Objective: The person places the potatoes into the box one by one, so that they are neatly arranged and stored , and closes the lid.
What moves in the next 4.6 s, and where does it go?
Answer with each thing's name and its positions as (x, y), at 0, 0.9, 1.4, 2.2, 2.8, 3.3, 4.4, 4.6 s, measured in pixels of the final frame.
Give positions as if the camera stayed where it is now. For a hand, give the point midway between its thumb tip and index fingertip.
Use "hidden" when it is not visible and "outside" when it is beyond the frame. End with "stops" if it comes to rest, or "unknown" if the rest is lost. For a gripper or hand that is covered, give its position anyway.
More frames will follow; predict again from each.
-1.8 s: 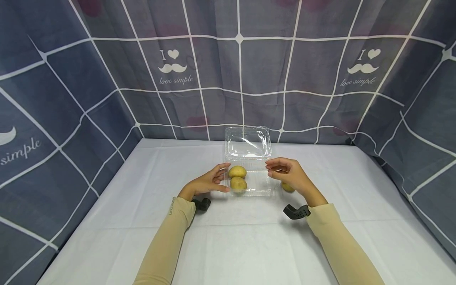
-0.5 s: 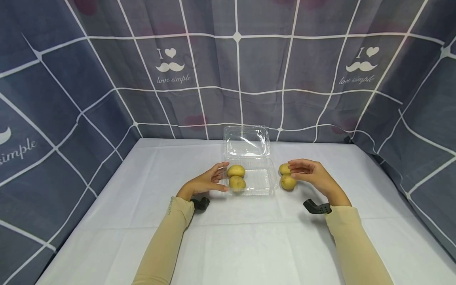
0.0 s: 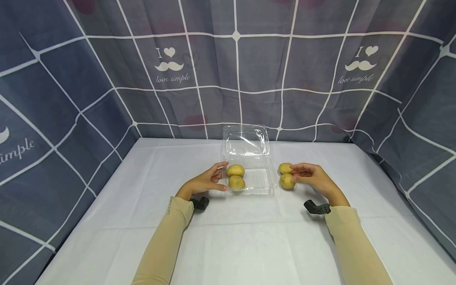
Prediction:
round yellow potato: (287, 181) (287, 181) (286, 181) (289, 181) (293, 176) (290, 173) (278, 173) (276, 173)
right hand: (292, 175) (290, 181) (289, 182) (291, 182) (294, 176) (291, 174) (278, 174) (277, 174)

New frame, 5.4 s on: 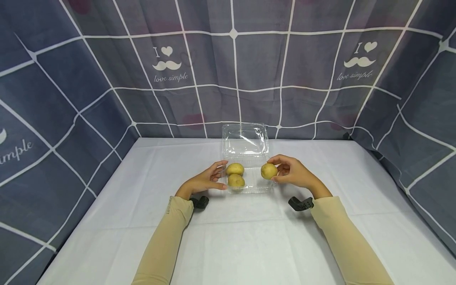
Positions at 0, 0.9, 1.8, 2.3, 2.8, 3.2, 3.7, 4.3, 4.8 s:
round yellow potato: (269, 171) (262, 172) (257, 173) (253, 176) (251, 178) (252, 179) stops
right hand: (270, 173) (263, 173) (257, 174) (254, 176) (251, 179) stops

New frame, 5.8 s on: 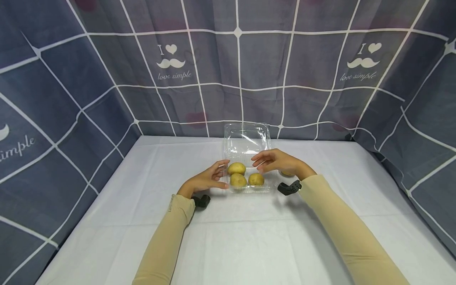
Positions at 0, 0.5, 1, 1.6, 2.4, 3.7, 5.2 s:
right hand: (255, 166) (261, 161) (270, 159) (281, 157) (292, 158) (290, 167) (289, 169)

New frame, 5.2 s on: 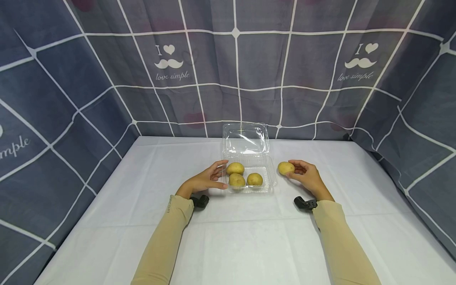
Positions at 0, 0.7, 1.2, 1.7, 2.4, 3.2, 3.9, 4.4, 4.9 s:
oval yellow potato: (286, 169) (284, 165) (282, 163) (278, 162) (270, 162) (265, 162) (260, 162) (259, 162) (256, 164)
right hand: (288, 169) (286, 165) (284, 163) (280, 163) (271, 163) (267, 163) (262, 162) (260, 162) (257, 163)

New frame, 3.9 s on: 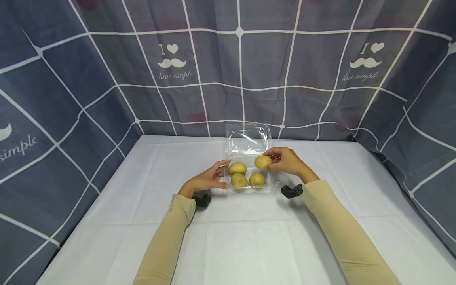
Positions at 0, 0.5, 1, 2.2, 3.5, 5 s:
right hand: (264, 162) (262, 162) (259, 163) (258, 166) (260, 166) (273, 150)

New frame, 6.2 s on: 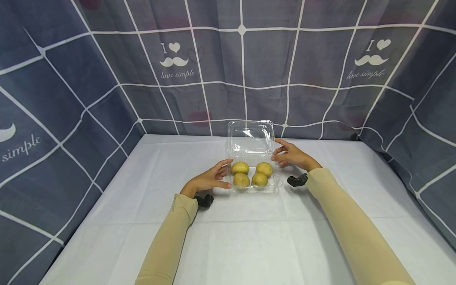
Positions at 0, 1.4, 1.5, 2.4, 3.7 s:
clear plastic box with hinged lid: (252, 158) (253, 157) (253, 157) (253, 161) (253, 170)
left hand: (230, 174) (230, 173) (230, 173) (225, 166) (226, 163)
right hand: (272, 149) (275, 151) (276, 152) (277, 156) (282, 158)

